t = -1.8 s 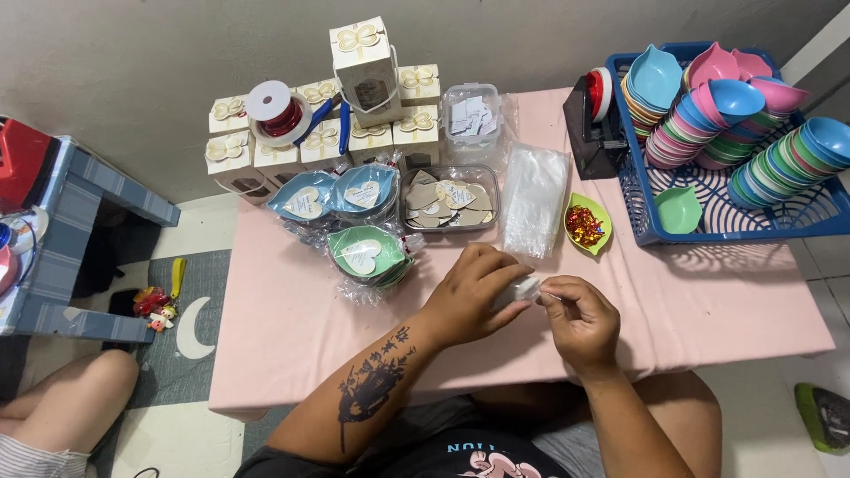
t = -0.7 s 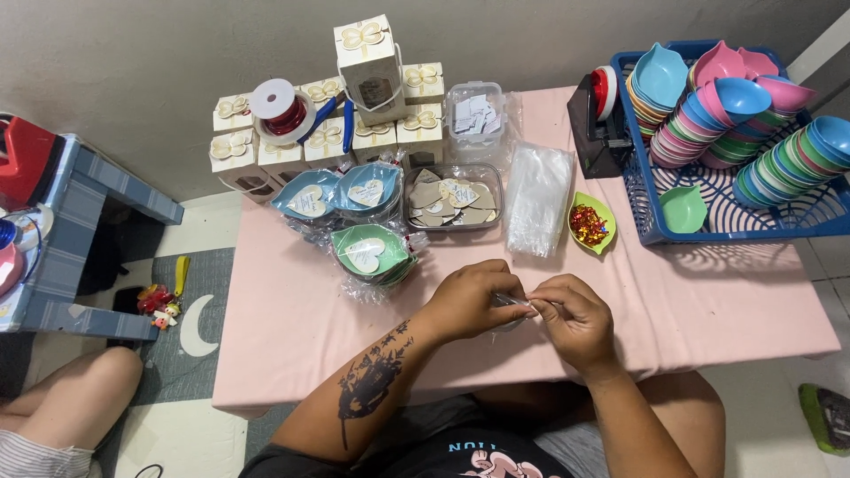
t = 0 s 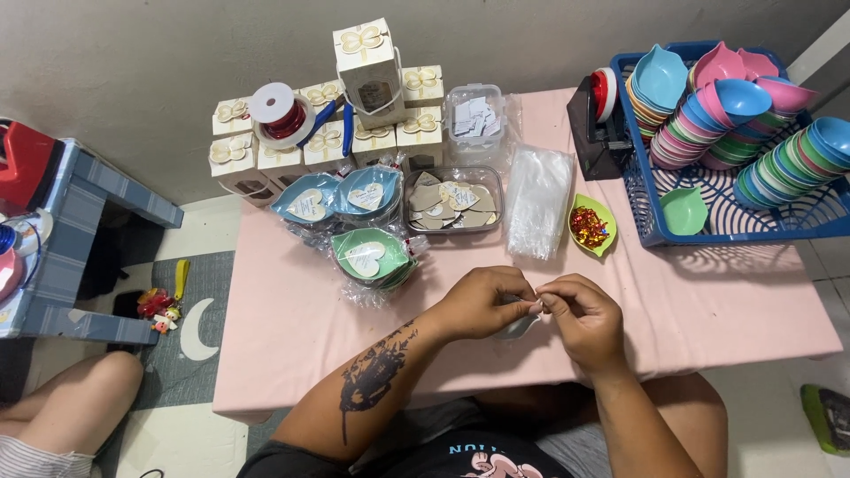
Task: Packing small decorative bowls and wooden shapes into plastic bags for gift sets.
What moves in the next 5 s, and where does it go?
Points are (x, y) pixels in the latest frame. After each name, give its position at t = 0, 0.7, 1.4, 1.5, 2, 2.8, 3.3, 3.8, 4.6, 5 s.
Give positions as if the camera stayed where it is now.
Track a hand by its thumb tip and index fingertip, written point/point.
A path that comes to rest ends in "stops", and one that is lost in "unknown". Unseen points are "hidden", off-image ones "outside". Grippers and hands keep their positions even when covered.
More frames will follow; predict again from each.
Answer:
gray leaf bowl in clear plastic bag: (515, 316) (515, 313) (514, 309) (514, 307) (512, 299) stops
red metallic twist tie: hidden hidden hidden (591, 218) (545, 269) (531, 273) stops
left hand: (536, 310)/(533, 310) (536, 304)/(532, 304) (533, 296)/(529, 297) (531, 292)/(528, 293) (532, 284)/(533, 281) (526, 275)/(527, 276) (522, 282)/(525, 281) (525, 285)/(527, 281) (524, 287)/(518, 276) (525, 285)/(516, 280)
right hand: (548, 289)/(543, 290) (586, 229)/(585, 220) (589, 222)/(590, 217) (589, 220)/(589, 217) (557, 264)/(557, 266) (538, 272)/(538, 274) stops

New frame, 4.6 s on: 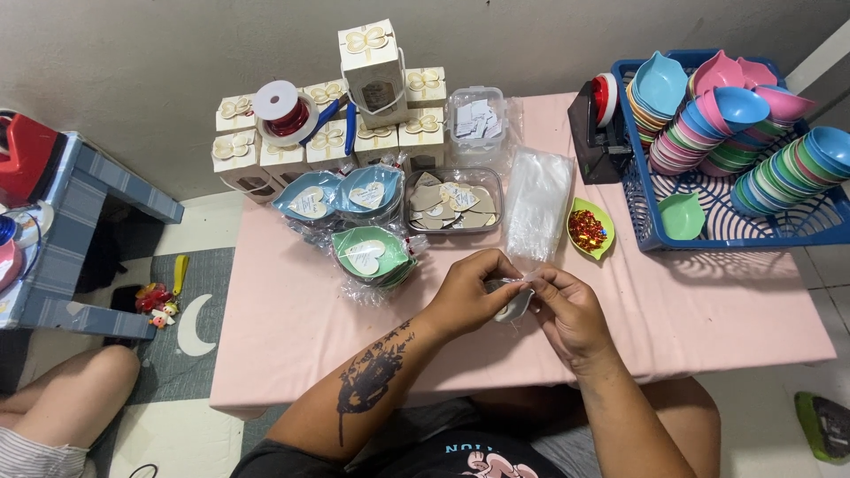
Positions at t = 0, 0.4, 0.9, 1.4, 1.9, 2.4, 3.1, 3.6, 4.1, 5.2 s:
red metallic twist tie: (527, 279) (527, 278) (523, 280) (515, 287) (512, 292) (527, 282) (530, 280) (532, 278) (529, 283) (524, 284)
left hand: (522, 288)/(517, 277) (523, 286)/(514, 280) (524, 291)/(517, 278) (515, 296)/(510, 286) (510, 302)/(507, 291) (520, 289)/(515, 281) (525, 284)/(526, 276) (523, 285)/(522, 286) stops
right hand: (533, 277)/(528, 278) (534, 277)/(529, 274) (530, 278)/(525, 280) (517, 290)/(519, 268) (518, 292)/(513, 286) (531, 281)/(532, 275) (529, 280)/(533, 276) (537, 280)/(538, 275) (534, 284)/(536, 282) (530, 286)/(532, 287)

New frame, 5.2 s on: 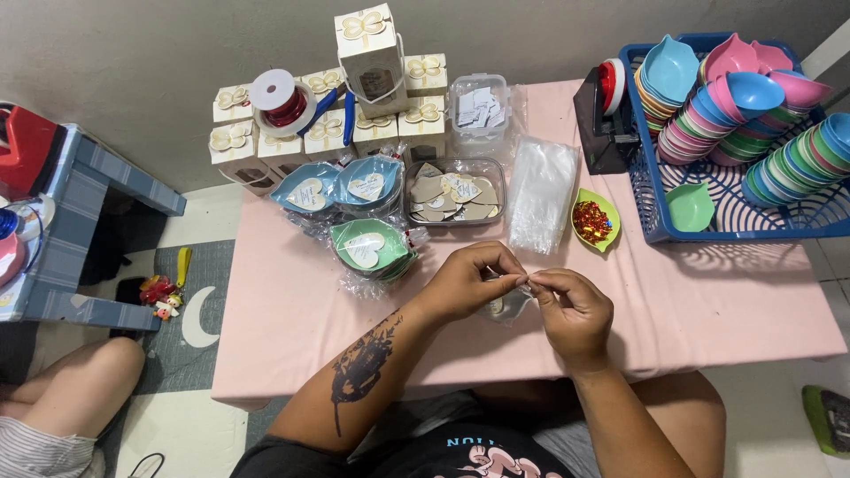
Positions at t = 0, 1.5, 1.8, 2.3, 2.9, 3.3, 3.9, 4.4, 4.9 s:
gray leaf bowl in clear plastic bag: (503, 299) (502, 299) (502, 299) (493, 315) (482, 318) (487, 313) (497, 306) (496, 300) (524, 294)
red metallic twist tie: (526, 278) (523, 279) (523, 280) (522, 285) (519, 294) (514, 292) (523, 286) (521, 288) (500, 266)
left hand: (524, 283)/(521, 280) (521, 287)/(518, 283) (517, 290)/(515, 283) (517, 289)/(519, 286) (514, 293)/(514, 293) (513, 292)/(511, 290) (516, 298)/(518, 284) (510, 298)/(508, 281) (529, 316)/(541, 276)
right hand: (532, 280)/(534, 281) (529, 275)/(527, 275) (529, 277)/(525, 276) (531, 283)/(529, 276) (516, 299)/(522, 292) (516, 296)/(522, 291) (524, 287)/(532, 283) (522, 291)/(533, 287) (545, 285)/(566, 291)

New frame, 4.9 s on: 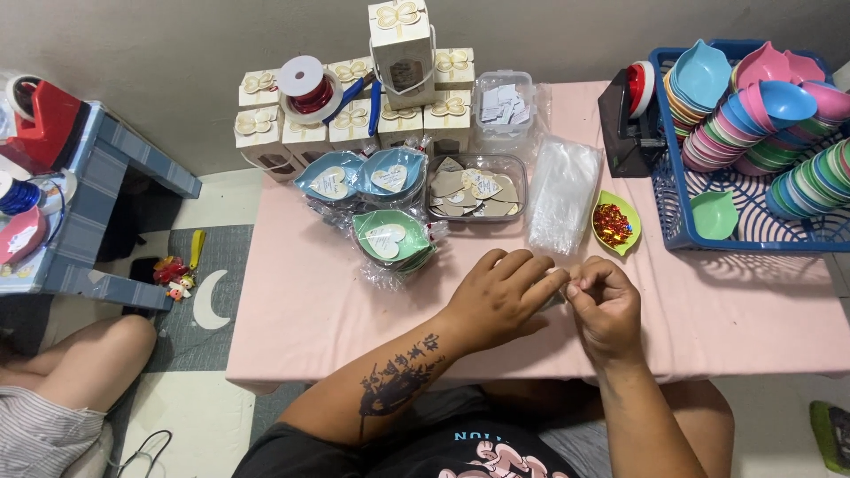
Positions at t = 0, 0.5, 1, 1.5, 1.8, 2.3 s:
gray leaf bowl in clear plastic bag: (542, 291) (468, 254) (394, 170) (402, 172) (403, 170) (397, 176)
red metallic twist tie: (522, 261) (499, 231) hidden hidden hidden hidden
left hand: (546, 313)/(562, 273) (493, 277)/(492, 216) (397, 183)/(400, 137) (409, 187)/(415, 145) (412, 180)/(419, 148) (416, 181)/(419, 146)
right hand: (563, 283)/(585, 290) (583, 292)/(572, 260) (553, 296)/(547, 275) (542, 302)/(535, 281) (538, 303)/(531, 287) (535, 304)/(528, 288)

